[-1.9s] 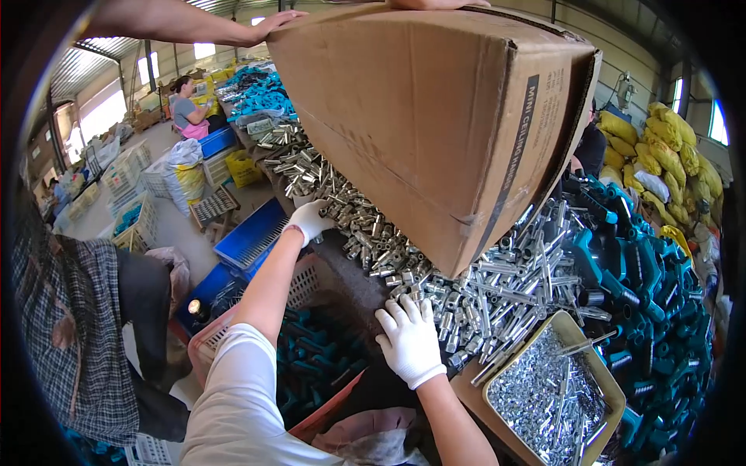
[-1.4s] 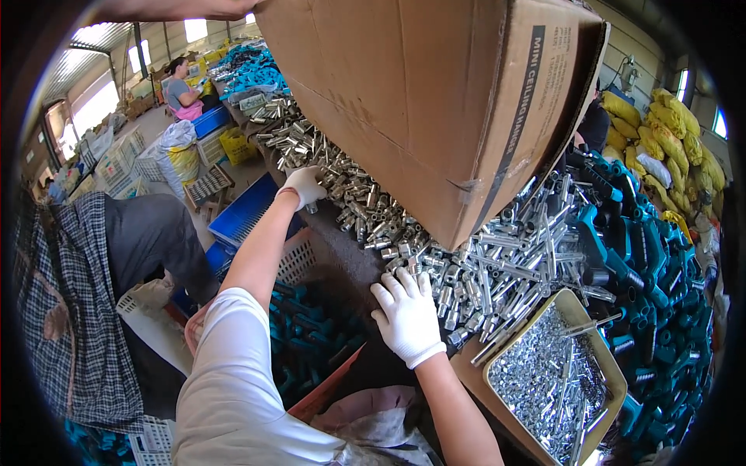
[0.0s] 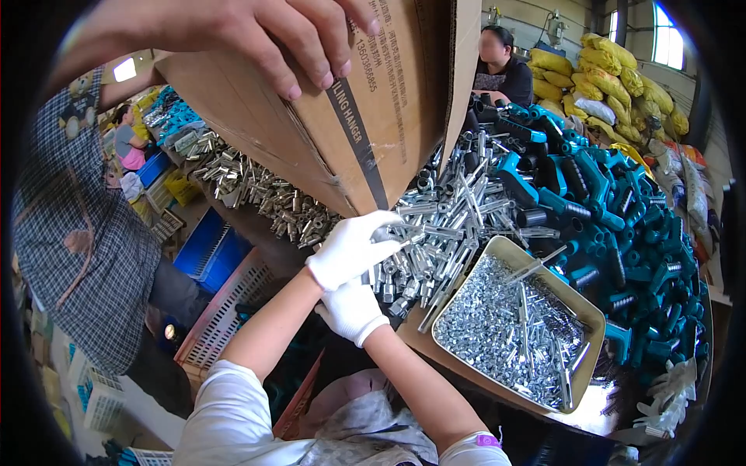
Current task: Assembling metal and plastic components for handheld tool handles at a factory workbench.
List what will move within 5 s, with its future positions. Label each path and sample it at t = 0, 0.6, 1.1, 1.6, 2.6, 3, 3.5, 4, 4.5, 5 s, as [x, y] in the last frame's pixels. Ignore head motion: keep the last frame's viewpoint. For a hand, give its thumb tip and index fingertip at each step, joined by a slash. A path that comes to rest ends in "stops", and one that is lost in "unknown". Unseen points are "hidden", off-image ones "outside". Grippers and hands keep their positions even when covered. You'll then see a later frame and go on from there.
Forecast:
left hand: [399, 250]/[402, 220] [296, 219]/[299, 211] [302, 220]/[303, 214] [300, 221]/[303, 215] [296, 220]/[296, 209] [300, 221]/[299, 210] [299, 223]/[300, 211] [303, 204]/[301, 193] [351, 164]/[339, 155] [340, 170]/[332, 162]
right hand: [321, 306]/[322, 285] [324, 311]/[315, 277] [324, 308]/[317, 276] [323, 307]/[317, 277] [324, 306]/[318, 277] [326, 307]/[319, 276] [325, 307]/[319, 277] [325, 310]/[315, 276] [367, 272]/[364, 232] [374, 266]/[371, 226]

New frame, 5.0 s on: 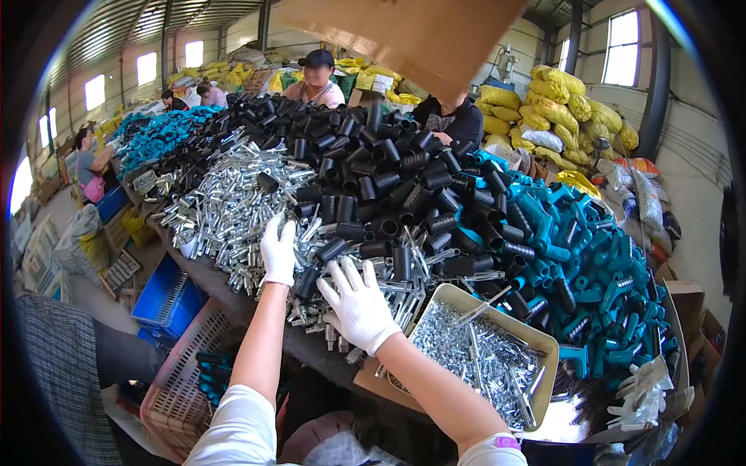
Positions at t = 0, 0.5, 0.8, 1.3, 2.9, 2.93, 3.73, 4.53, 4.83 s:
black plastic sleeve: hidden hidden hidden [255, 278] [255, 278] [255, 278] [255, 278] [266, 304] [273, 290]
long steel rod: hidden hidden hidden hidden hidden hidden hidden [265, 192] [236, 250]
left hand: [290, 223]/[283, 215] [240, 212]/[242, 213] [215, 198]/[203, 202] [266, 194]/[253, 186] [264, 191]/[253, 181] [264, 191]/[253, 180] [253, 193]/[250, 185] [258, 157]/[264, 153] [236, 212]/[243, 205]
right hand: [327, 317]/[322, 280] [325, 326]/[314, 289] [285, 329]/[257, 297] [287, 349]/[259, 321] unknown

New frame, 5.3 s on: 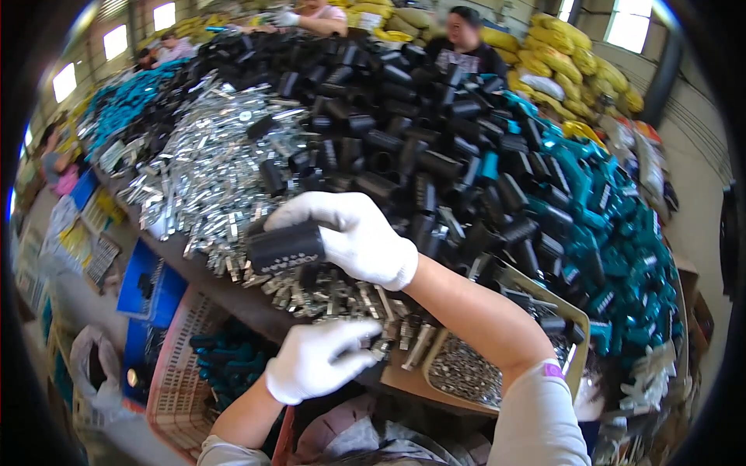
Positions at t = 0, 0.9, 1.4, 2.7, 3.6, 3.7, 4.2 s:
steel barrel assembly: hidden hidden hidden [214, 397] [397, 421] [397, 421] [395, 412]
black plastic sleeve: hidden hidden hidden [207, 403] [208, 404] [207, 400] [292, 315]
black plastic sleeve: hidden [470, 327] [510, 294] hidden hidden hidden hidden
black plastic sleeve: hidden [382, 289] [423, 280] hidden hidden hidden hidden
left hand: [372, 358]/[375, 326] [407, 332]/[423, 299] [413, 294]/[422, 259] [223, 410]/[220, 409] [217, 400]/[214, 407] [214, 397]/[214, 403] [270, 373]/[269, 318]
right hand: [293, 242]/[275, 227] [498, 297]/[484, 274] [511, 300]/[511, 281] [382, 396]/[396, 387] [384, 409]/[396, 399] [380, 408]/[394, 398] [369, 426]/[369, 405]

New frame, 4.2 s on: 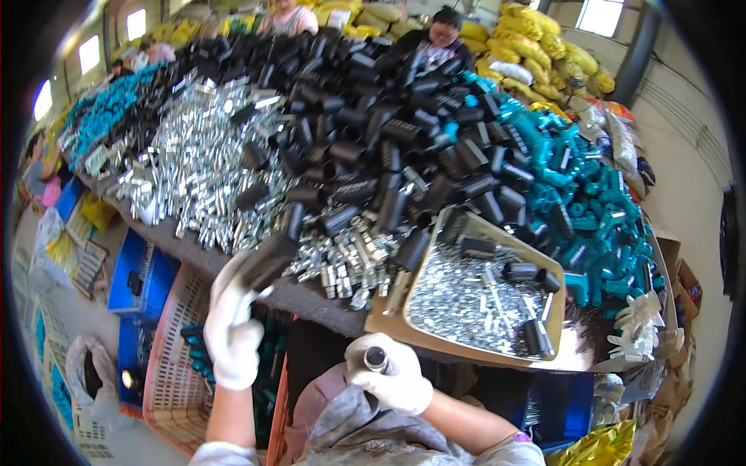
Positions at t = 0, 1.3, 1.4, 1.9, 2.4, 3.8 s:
steel barrel assembly: [375, 359] [416, 381] [423, 367] [458, 354] [451, 398] [413, 377]
left hand: [249, 318]/[247, 269] [414, 365]/[417, 369] [419, 368]/[420, 359] [458, 369]/[463, 340] [440, 412]/[441, 387] [424, 399]/[416, 384]
right hand: [352, 375]/[348, 354] [534, 328]/[539, 325] [529, 327]/[535, 324] [558, 332]/[562, 327] [483, 401]/[465, 375] [515, 292]/[510, 289]

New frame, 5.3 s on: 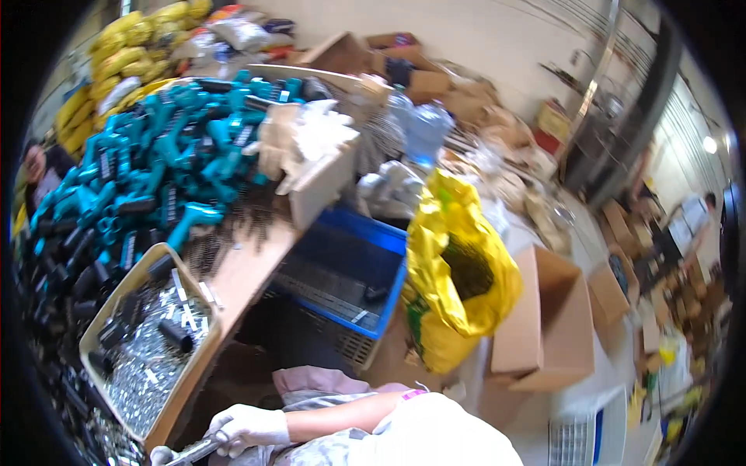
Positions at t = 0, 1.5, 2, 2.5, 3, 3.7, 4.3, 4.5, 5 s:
steel barrel assembly: [192, 452] [227, 458] [254, 447] [248, 432] [243, 441] outside outside outside outside
black plastic sleeve: [375, 292] [375, 292] [375, 292] [371, 282] [367, 271] hidden hidden hidden hidden
coil spring: hidden [236, 429] [244, 419] [250, 411] [244, 420] [179, 438] [190, 436] [197, 435] [188, 437]
left hand: [161, 460]/[162, 445] outside/[214, 458] [264, 456]/[251, 447] [255, 445]/[241, 436] [250, 452]/[240, 444] outside outside outside outside
right hand: [217, 438]/[211, 440] [232, 424]/[232, 428] [280, 354]/[272, 350] [366, 315]/[366, 317] [365, 264]/[364, 258] [238, 452]/[228, 449] [245, 457]/[246, 453] [239, 450]/[241, 448] [238, 451]/[237, 450]

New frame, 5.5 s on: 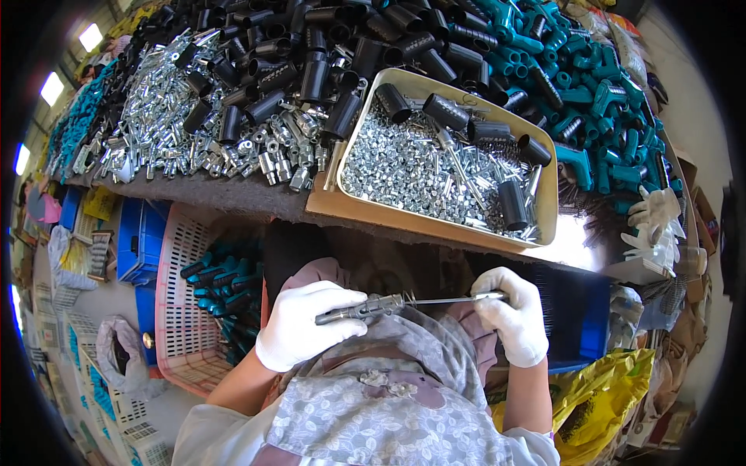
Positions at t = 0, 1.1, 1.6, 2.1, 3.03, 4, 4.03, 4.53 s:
steel barrel assembly: [359, 309] [385, 322] [390, 314] [404, 311] [396, 304] [401, 282] [403, 282] [397, 297]
left hand: [361, 329]/[357, 296] [380, 341]/[387, 314] [387, 330]/[393, 301] [388, 327]/[396, 307] [394, 324]/[393, 298] [401, 301]/[402, 275] [401, 302]/[403, 275] [395, 318]/[395, 291]
right hand: [480, 302]/[477, 295] [418, 331]/[425, 306] [439, 299]/[411, 290] [433, 297]/[407, 292] [576, 131]/[573, 129] [494, 74]/[491, 51] [493, 73]/[489, 50] [526, 135]/[533, 110]

